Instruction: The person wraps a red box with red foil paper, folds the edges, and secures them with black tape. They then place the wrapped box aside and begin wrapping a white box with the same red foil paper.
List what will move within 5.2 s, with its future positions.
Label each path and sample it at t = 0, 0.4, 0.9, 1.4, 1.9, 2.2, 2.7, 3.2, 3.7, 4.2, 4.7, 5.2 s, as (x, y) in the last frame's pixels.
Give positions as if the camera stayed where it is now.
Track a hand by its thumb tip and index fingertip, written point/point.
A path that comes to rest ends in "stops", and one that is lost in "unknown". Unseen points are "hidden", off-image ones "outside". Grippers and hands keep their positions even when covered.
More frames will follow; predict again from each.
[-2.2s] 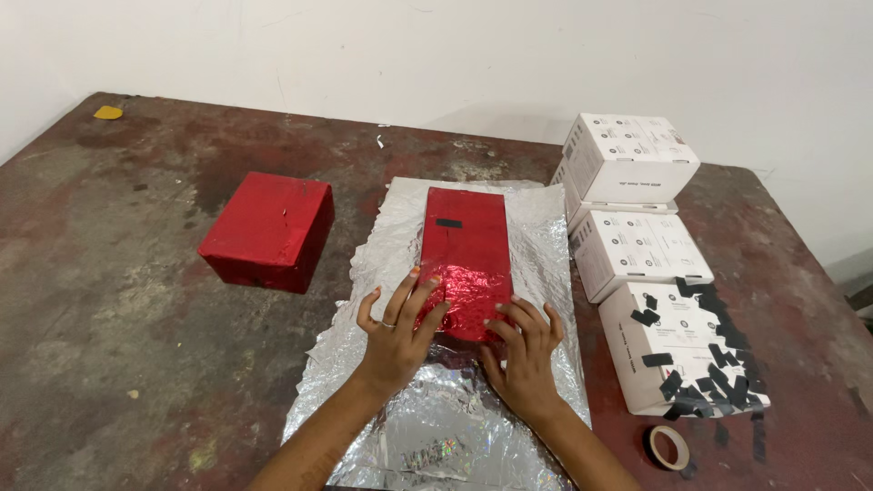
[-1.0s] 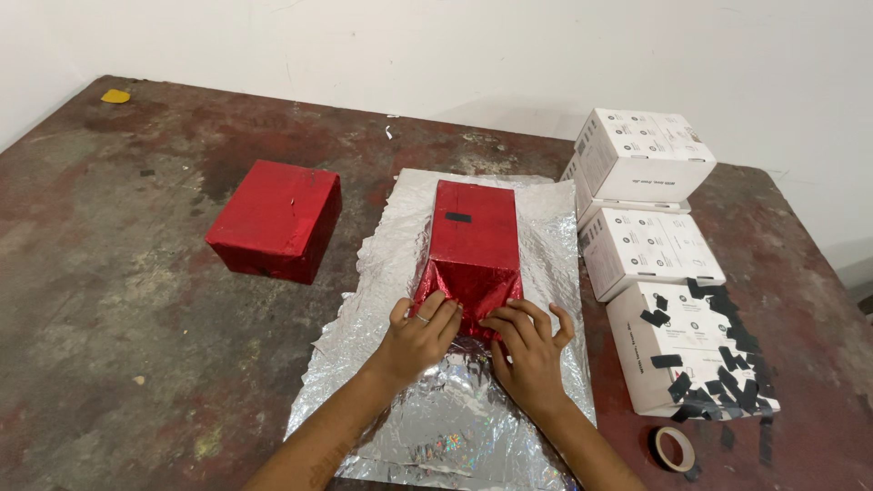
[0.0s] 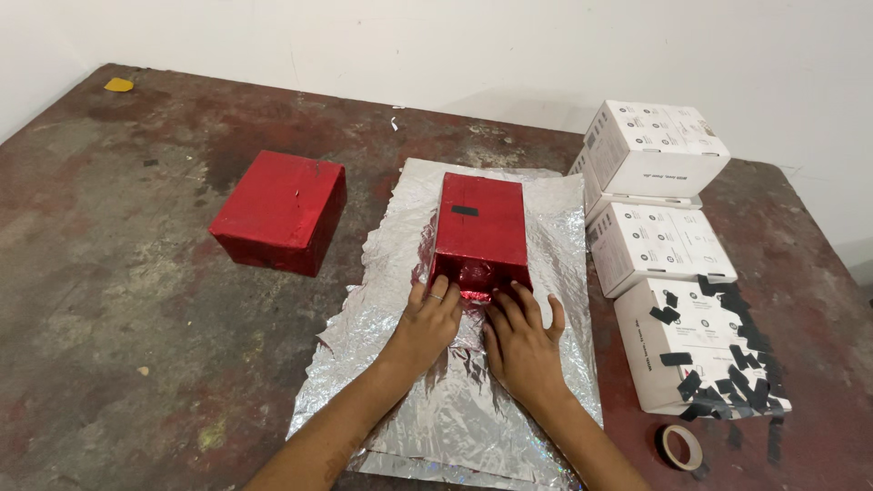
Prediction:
left hand: (446, 315)/(447, 305) (439, 316)/(448, 298) (455, 318)/(461, 295) (475, 299)/(496, 280) (475, 307)/(501, 287) (474, 314)/(501, 291) (472, 314)/(500, 290) (452, 262)/(448, 257) (433, 310)/(420, 304) (409, 350)/(410, 351) (444, 261)/(425, 274) (444, 284)/(421, 293)
right hand: (488, 327)/(491, 305) (487, 327)/(487, 303) (486, 328)/(486, 303) (486, 335)/(485, 309) (508, 319)/(528, 337) (505, 328)/(516, 340) (502, 347)/(518, 369) (519, 311)/(512, 301) (481, 307)/(459, 290) (470, 306)/(460, 290) stops

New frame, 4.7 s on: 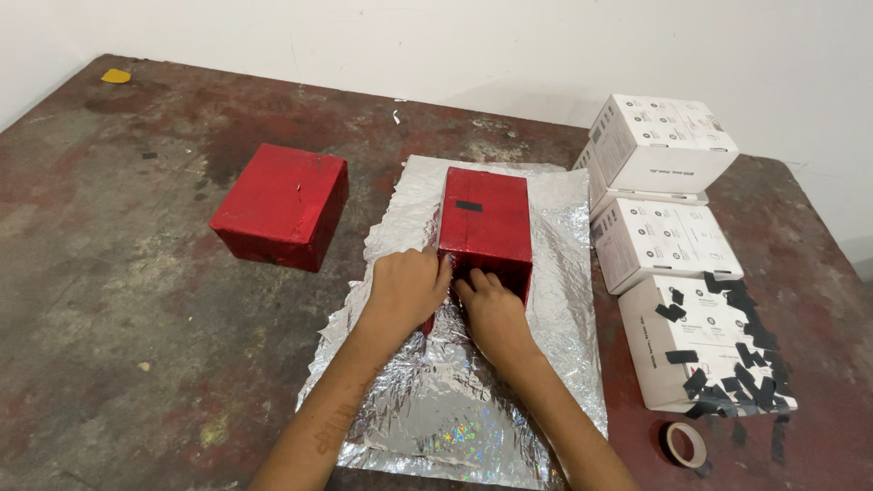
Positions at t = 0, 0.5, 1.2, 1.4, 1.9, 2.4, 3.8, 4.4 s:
left hand: (447, 258)/(427, 271) (446, 281)/(423, 291) (426, 341)/(415, 329) (444, 299)/(416, 294) (432, 303)/(422, 303) (426, 339)/(422, 327) (477, 289)/(494, 274) (476, 303)/(496, 282)
right hand: (472, 303)/(461, 287) (474, 307)/(460, 289) (475, 310)/(461, 286) (474, 307)/(460, 285) (474, 306)/(459, 285) (473, 311)/(460, 287) (527, 275)/(541, 283) (524, 298)/(543, 306)

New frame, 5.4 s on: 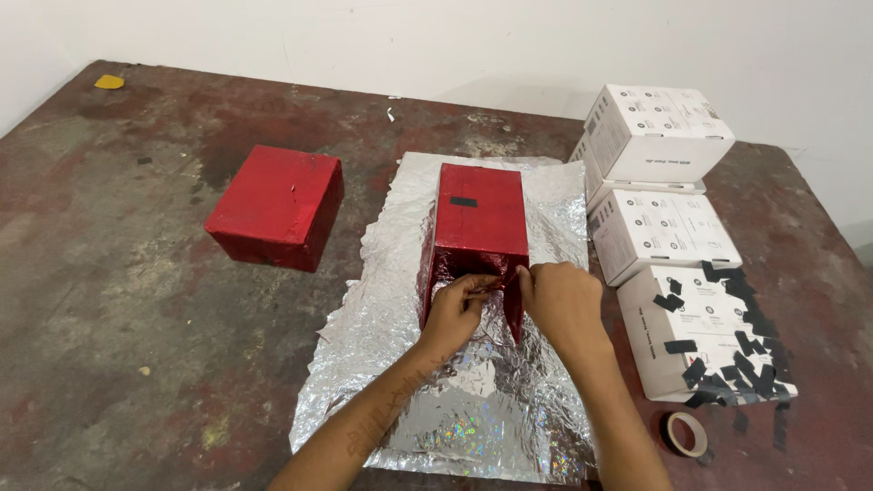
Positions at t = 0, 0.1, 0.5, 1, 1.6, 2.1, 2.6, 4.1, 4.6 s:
right hand: (517, 267)/(537, 285) (517, 277)/(538, 292) (524, 347)/(534, 368) (520, 263)/(539, 260) (525, 268)/(538, 273) (519, 285)/(534, 293) (513, 272)/(532, 280) (513, 264)/(535, 268) (515, 322)/(536, 324)

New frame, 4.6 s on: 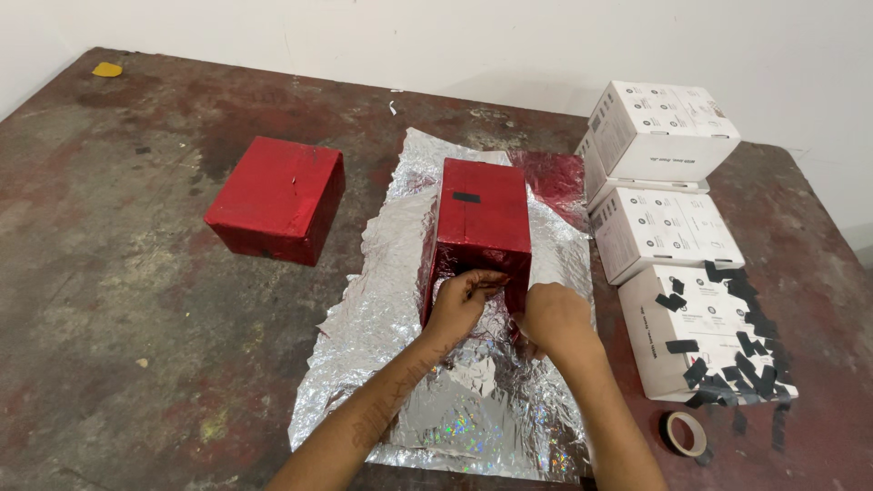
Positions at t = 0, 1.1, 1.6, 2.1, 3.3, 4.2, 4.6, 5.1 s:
left hand: (480, 291)/(502, 276) (470, 279)/(485, 270) (478, 284)/(471, 304) (446, 294)/(422, 296) (471, 299)/(452, 302) (446, 326)/(461, 302) (471, 326)/(469, 297) (463, 315)/(460, 306)
right hand: (517, 318)/(538, 321) (492, 260)/(489, 233) (481, 268)/(484, 235) (474, 276)/(485, 234) (487, 276)/(488, 235) (471, 277)/(484, 234) (479, 277)/(485, 235) (479, 277)/(484, 235)

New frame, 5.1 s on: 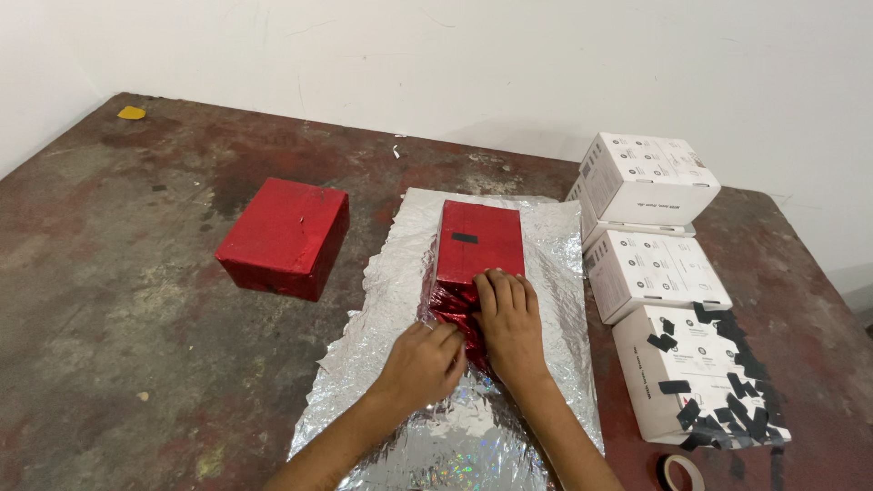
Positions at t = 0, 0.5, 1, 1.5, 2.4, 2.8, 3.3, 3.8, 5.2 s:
left hand: (460, 352)/(457, 343) (449, 345)/(441, 342) (468, 387)/(463, 374) (447, 348)/(454, 330) (448, 372)/(459, 356) (462, 405)/(473, 395) (429, 335)/(432, 321) (430, 337)/(425, 325) (476, 351)/(469, 305)
right hand: (476, 314)/(480, 273) (467, 315)/(480, 271) (473, 313)/(480, 271) (473, 312)/(480, 271) (473, 312)/(481, 271) (474, 312)/(481, 271) (474, 312)/(481, 272) (473, 313)/(480, 272) (522, 330)/(551, 342)

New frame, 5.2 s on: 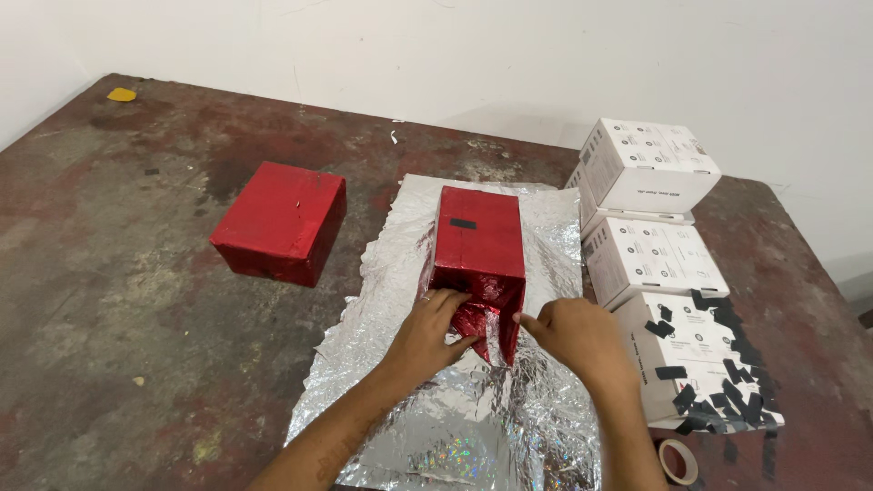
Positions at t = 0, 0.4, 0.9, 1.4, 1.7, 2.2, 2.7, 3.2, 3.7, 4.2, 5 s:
left hand: (474, 340)/(467, 294) (480, 350)/(467, 295) (474, 354)/(466, 298) (474, 353)/(465, 293) (469, 337)/(463, 297) (462, 318)/(461, 309) (460, 320)/(454, 313) (456, 318)/(453, 312) (453, 314)/(449, 309) (469, 337)/(461, 328) (473, 345)/(459, 348)
right hand: (520, 319)/(548, 332) (500, 315)/(512, 319) (489, 299)/(491, 315) (496, 328)/(480, 314) (495, 332)/(479, 318) (492, 335)/(477, 321) (493, 335)/(478, 322) (492, 337)/(478, 322) (488, 338)/(476, 319) (486, 338)/(475, 310) (493, 344)/(471, 317)

